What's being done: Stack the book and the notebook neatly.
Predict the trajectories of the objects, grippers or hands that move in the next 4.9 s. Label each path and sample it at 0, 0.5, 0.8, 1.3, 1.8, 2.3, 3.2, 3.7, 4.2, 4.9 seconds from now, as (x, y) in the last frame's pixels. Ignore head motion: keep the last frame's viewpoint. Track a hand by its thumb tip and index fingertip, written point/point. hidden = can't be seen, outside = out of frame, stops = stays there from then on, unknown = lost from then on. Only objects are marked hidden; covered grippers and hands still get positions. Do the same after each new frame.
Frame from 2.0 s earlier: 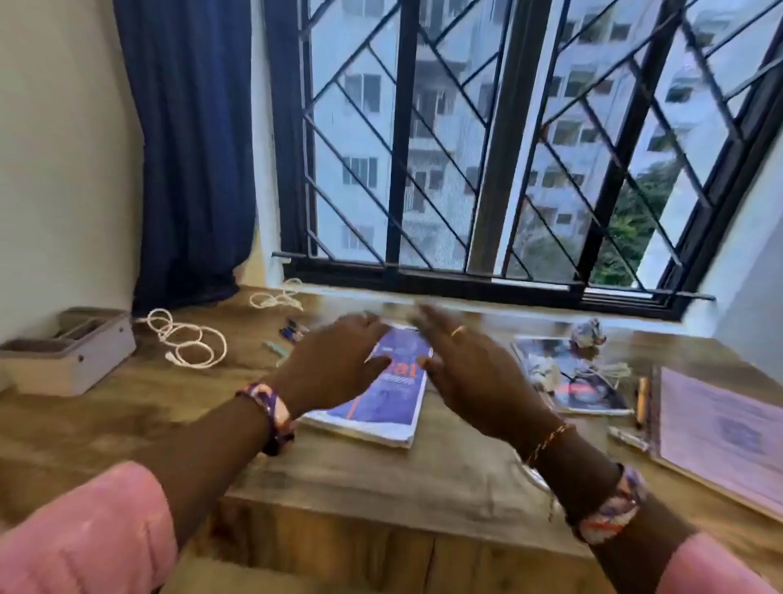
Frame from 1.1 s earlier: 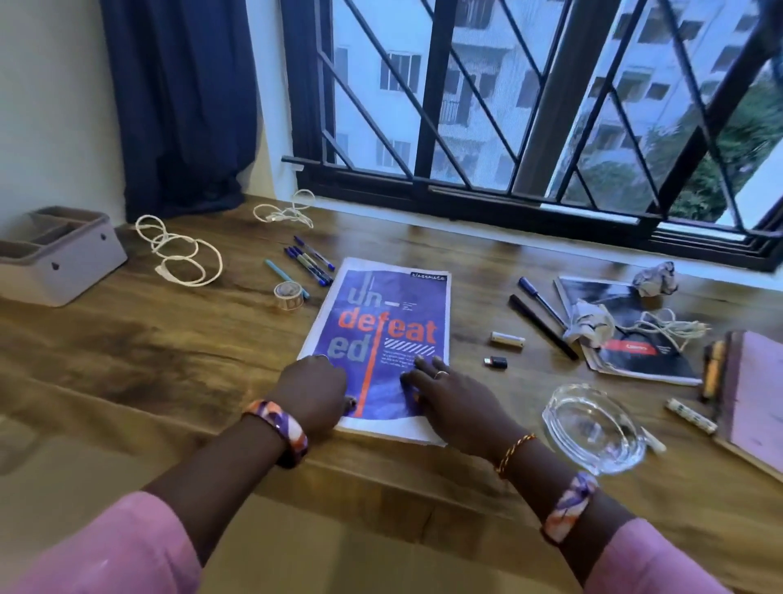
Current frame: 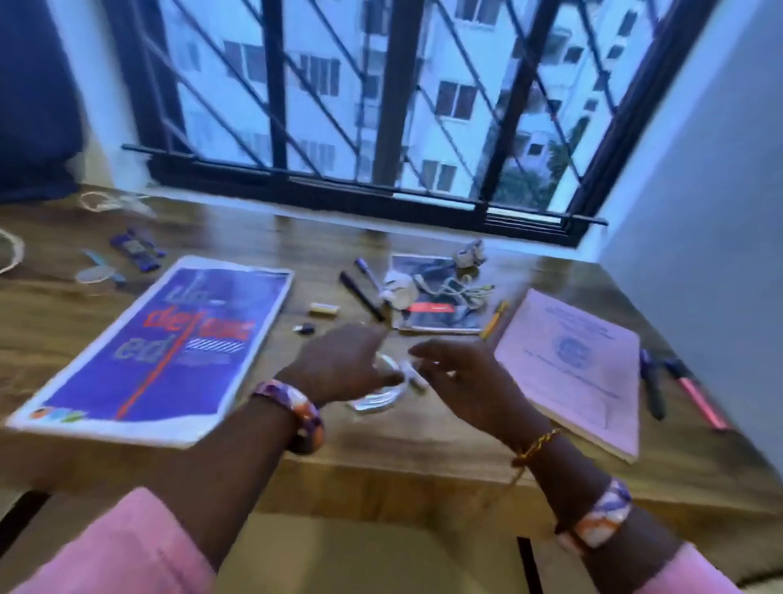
pink record book: (573, 365) (546, 371) (546, 341) (341, 242) (230, 321) (226, 330) (210, 353) stops
black notepad with red stripe: (434, 295) (434, 295) (434, 295) (434, 295) (434, 295) (434, 295) (434, 295) (437, 300) (440, 233) (310, 125)
left hand: (401, 375)/(386, 332) (536, 339)/(503, 338) (528, 290)/(503, 306) (257, 208)/(256, 239) (117, 306)/(113, 323) (121, 324)/(114, 324) (350, 305)/(343, 312) (413, 243)/(407, 242) (426, 186)/(432, 181) (337, 130)/(335, 153)
right hand: (413, 362)/(405, 355) (603, 389)/(625, 385) (624, 358)/(624, 356) (410, 257)/(402, 245) (264, 325)/(261, 316) (271, 348)/(255, 327) (419, 334)/(408, 320) (460, 262)/(455, 265) (475, 209)/(469, 204) (355, 198)/(331, 157)

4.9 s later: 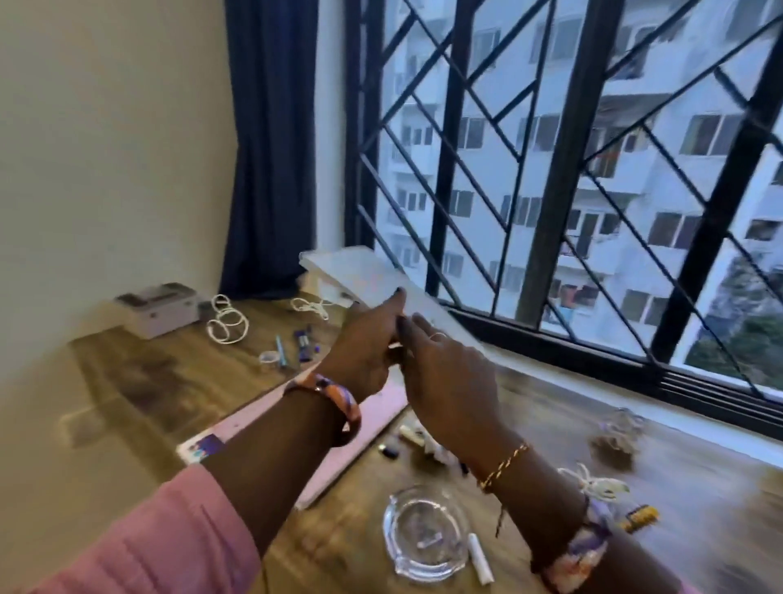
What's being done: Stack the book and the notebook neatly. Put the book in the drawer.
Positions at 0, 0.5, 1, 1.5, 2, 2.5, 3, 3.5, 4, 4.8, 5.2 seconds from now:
black notepad with red stripe: (379, 288) (320, 323) (327, 373) (324, 402) (313, 391) stops
left hand: (409, 290)/(413, 305) (303, 302)/(299, 311) (306, 344)/(308, 338) (296, 368)/(296, 368) (279, 398)/(283, 372) outside outside outside outside unknown
right hand: (401, 349)/(388, 313) (332, 322)/(327, 317) (334, 358)/(342, 353) (319, 403)/(334, 401) (292, 427)/(301, 401) outside outside outside outside unknown

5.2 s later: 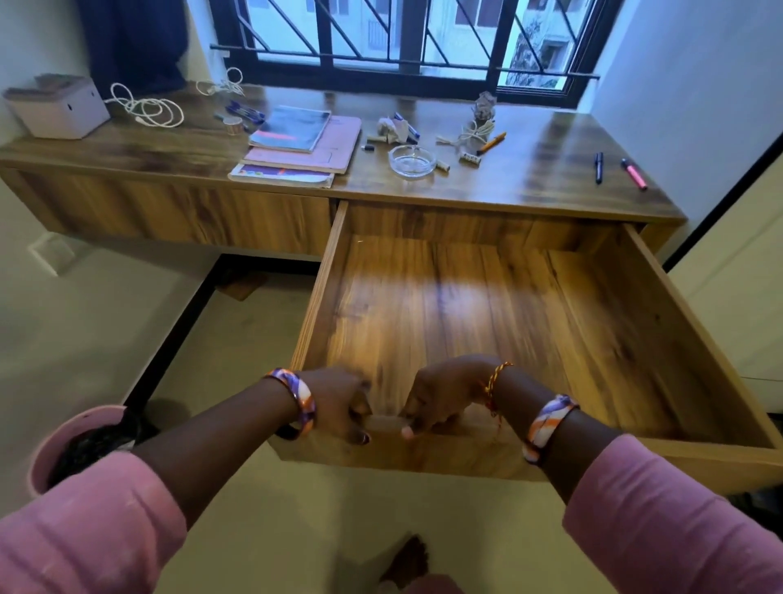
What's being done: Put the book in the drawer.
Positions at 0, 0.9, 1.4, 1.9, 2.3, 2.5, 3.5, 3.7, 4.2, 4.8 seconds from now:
purple and white book: (281, 175) (281, 175) (288, 179) (306, 213) (463, 310) (471, 345) (419, 257) (421, 259) (423, 266) (423, 266)
pink record book: (318, 151) (318, 151) (299, 158) (323, 176) (462, 258) (472, 300) (431, 336) (435, 337) (448, 336) (448, 336)
black notepad with red stripe: (291, 129) (291, 129) (283, 125) (303, 128) (419, 208) (431, 263) (390, 322) (387, 327) (380, 338) (380, 338)
wooden drawer: (502, 349) (499, 340) (499, 340) (499, 340) (499, 340) (499, 340) (499, 340) (499, 340) (491, 342) (486, 335)
right hand: (403, 429)/(413, 421) (327, 149)/(363, 150) (324, 152)/(324, 160) (336, 144)/(340, 168) (506, 240)/(481, 247) (499, 292)/(491, 293) (436, 368)/(439, 354) (435, 367)/(438, 353) (456, 388)/(465, 407) (472, 421)/(470, 398)

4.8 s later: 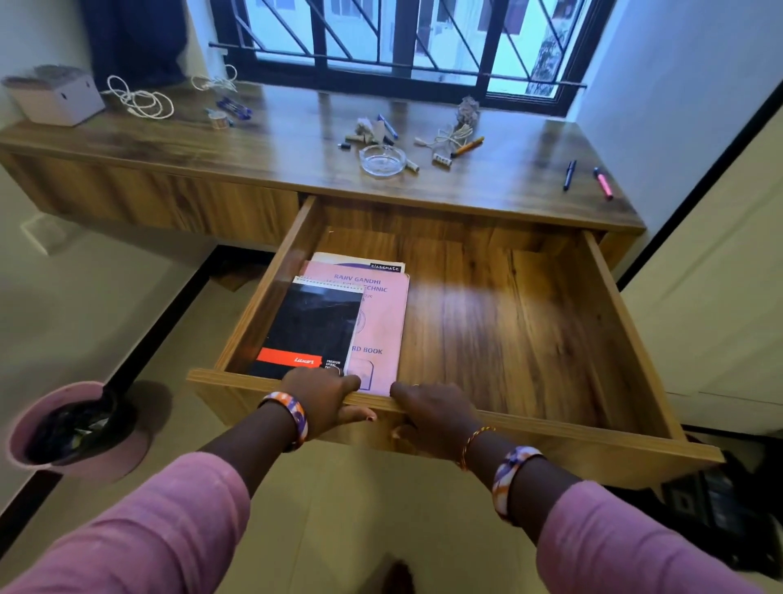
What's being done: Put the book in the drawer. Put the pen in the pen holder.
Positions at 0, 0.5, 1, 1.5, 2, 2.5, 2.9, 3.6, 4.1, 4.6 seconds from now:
wooden drawer: (447, 337) (450, 300) (457, 284) (442, 263) (459, 262) (459, 262) hidden hidden hidden hidden
orange pen: (466, 147) (466, 147) (466, 147) (466, 147) (466, 147) (466, 147) (478, 141) (216, 93) (3, 34) outside
black pen: (569, 174) (569, 174) (569, 174) (569, 174) (569, 174) (569, 174) (566, 163) (290, 96) (118, 51) (35, 50)
left hand: (376, 409)/(356, 377) (399, 291)/(380, 286) (399, 245)/(397, 185) (400, 227)/(398, 208) (386, 223)/(397, 207) (478, 159)/(478, 166) (473, 148)/(476, 139) (230, 106)/(229, 100) (18, 39)/(17, 41) (4, 56)/outside
right hand: (392, 415)/(396, 393) (409, 306)/(410, 292) (423, 242)/(423, 187) (420, 201)/(418, 200) (423, 201)/(421, 201) (499, 171)/(502, 169) (566, 166)/(563, 161) (282, 97)/(280, 100) (118, 50)/(113, 47) (29, 55)/(18, 45)

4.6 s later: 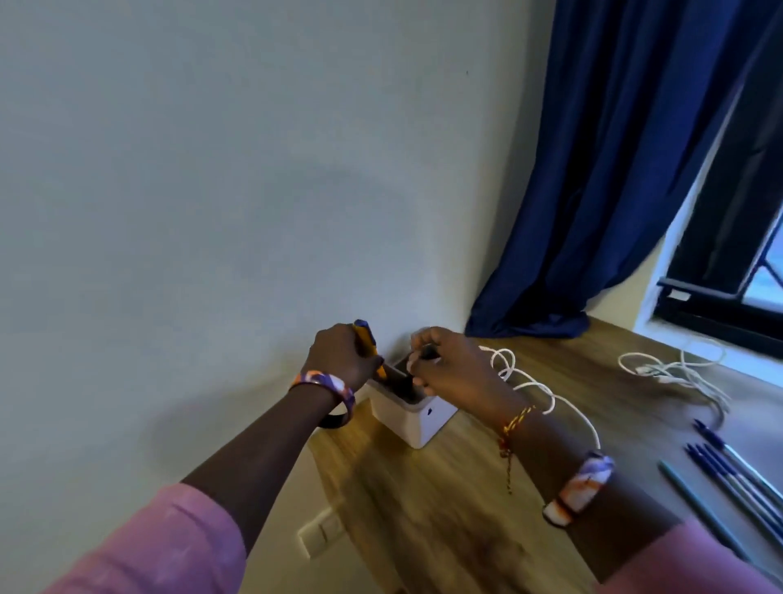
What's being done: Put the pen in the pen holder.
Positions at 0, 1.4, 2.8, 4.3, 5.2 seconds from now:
orange pen: (371, 349) (385, 385) hidden hidden hidden
blue ballpoint pen: (740, 463) hidden (693, 435) hidden (447, 345)
blue ballpoint pen: (744, 486) hidden outside hidden (452, 350)
blue ballpoint pen: (738, 490) (738, 490) (738, 490) (766, 491) (592, 311)
dark blue ballpoint pen: (732, 494) (732, 494) (732, 494) (782, 535) (481, 257)
left hand: (379, 358)/(373, 353) (631, 507)/(597, 507) (702, 414)/(687, 421) (770, 486)/(750, 480) (486, 259)/(486, 251)
right hand: (411, 363)/(404, 346) (655, 469)/(644, 447) (749, 457)/(741, 457) outside (576, 316)/(576, 319)

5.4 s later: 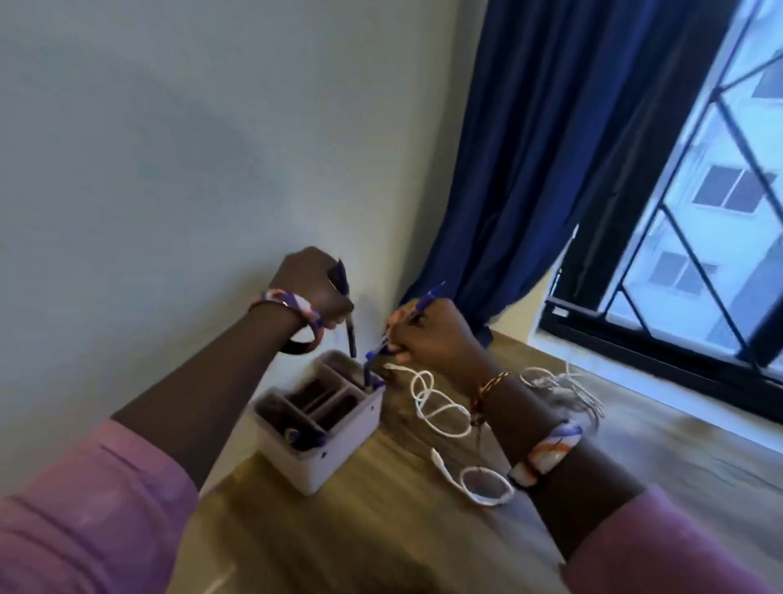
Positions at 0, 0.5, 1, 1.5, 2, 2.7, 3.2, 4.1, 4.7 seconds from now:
blue ballpoint pen: (406, 321) hidden hidden hidden hidden hidden hidden (372, 381) (372, 381)
dark blue ballpoint pen: (346, 306) hidden hidden hidden hidden hidden hidden (366, 379) (366, 379)
left hand: (342, 307)/(345, 304) (417, 322)/(420, 315) outside outside outside unknown
right hand: (394, 334)/(389, 336) (422, 362)/(419, 358) outside unknown

